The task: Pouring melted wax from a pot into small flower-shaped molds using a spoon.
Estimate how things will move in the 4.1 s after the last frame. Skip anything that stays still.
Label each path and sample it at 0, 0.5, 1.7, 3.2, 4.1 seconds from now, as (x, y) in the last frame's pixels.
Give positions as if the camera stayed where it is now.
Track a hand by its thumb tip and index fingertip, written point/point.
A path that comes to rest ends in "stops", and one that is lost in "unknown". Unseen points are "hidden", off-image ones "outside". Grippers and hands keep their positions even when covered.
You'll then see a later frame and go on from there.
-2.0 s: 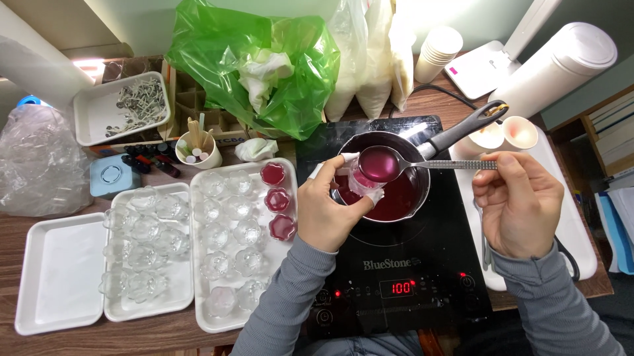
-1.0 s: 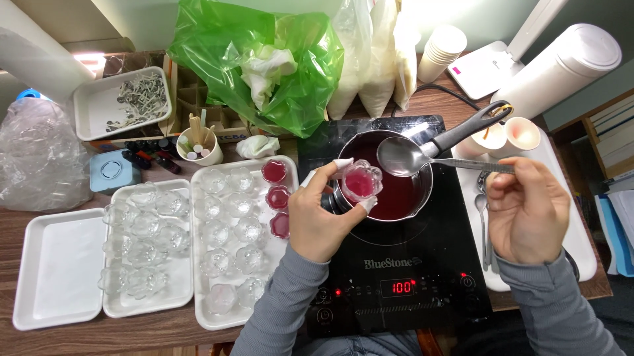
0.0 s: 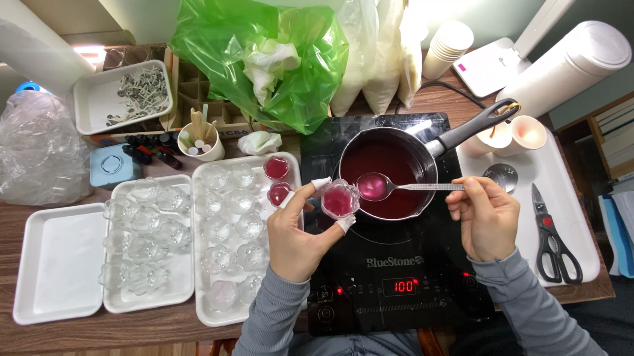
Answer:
flower-shaped glass mold: (340, 200) (353, 189) (377, 179) (377, 217) (367, 180)
metal spoon with patterned handle: (411, 187) (442, 166) (444, 174) (428, 180) (446, 158)
left hand: (350, 221)/(324, 181) (363, 210)/(338, 170) (389, 197)/(365, 159) (387, 237)/(366, 200) (378, 199)/(353, 161)
right hand: (472, 181)/(459, 181) (518, 163)/(505, 162) (541, 178)/(522, 178) (486, 173)/(472, 175) (537, 149)/(514, 158)

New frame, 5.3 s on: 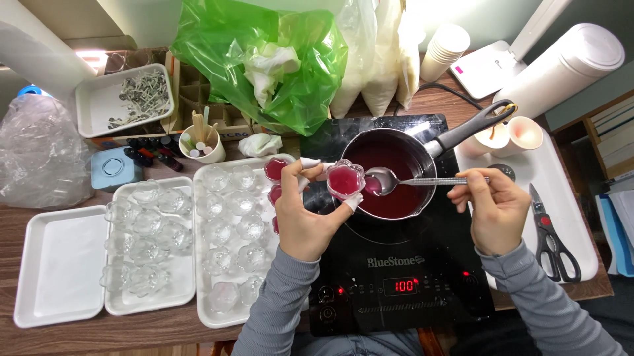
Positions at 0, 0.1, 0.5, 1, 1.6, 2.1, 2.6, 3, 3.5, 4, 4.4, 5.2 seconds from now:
flower-shaped glass mold: (345, 180) (345, 179) (348, 178) (373, 176) (373, 177) (365, 177) (351, 189) (348, 188) (363, 183) (369, 181) (369, 177) (359, 176)
metal spoon with patterned handle: (420, 182) (418, 182) (432, 166) (449, 148) (440, 166) (458, 150) (426, 176) (423, 173) (448, 147) (433, 155) (434, 168) (432, 161)
left hand: (357, 198)/(312, 163) (356, 198)/(311, 163) (360, 195)/(316, 160) (381, 196)/(344, 155) (384, 193)/(340, 149) (373, 196)/(334, 156) (360, 205)/(321, 172) (359, 204)/(319, 171) (374, 202)/(326, 144) (382, 195)/(330, 136) (382, 191)/(331, 134) (370, 196)/(322, 144)
right hand: (474, 173)/(461, 176) (473, 173)/(460, 175) (499, 159)/(486, 160) (536, 133)/(516, 140) (529, 163)/(511, 161) (553, 145)/(532, 152) (482, 168)/(469, 170) (484, 163)/(472, 164) (532, 134)/(513, 140) (516, 136)/(497, 144) (527, 161)/(510, 162) (501, 153)/(486, 155)

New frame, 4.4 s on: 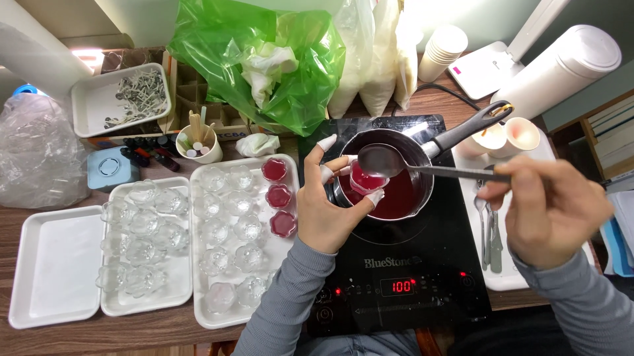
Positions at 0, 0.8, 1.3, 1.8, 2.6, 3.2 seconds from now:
flower-shaped glass mold: (368, 179) (357, 178) (349, 176) (355, 177) stops
metal spoon with patterned handle: (432, 170) (430, 163) (418, 174) (450, 153) (423, 181) (405, 205)
left hand: (380, 193)/(330, 136) (369, 198)/(321, 147) (360, 196)/(314, 147) (366, 197)/(322, 148) (374, 197)/(331, 150) (369, 198)/(324, 149)
right hand: (523, 164)/(507, 165) (497, 156)/(483, 158) (476, 164)/(463, 165) (529, 144)/(515, 149) (514, 181)/(502, 179) (477, 244)/(474, 232)

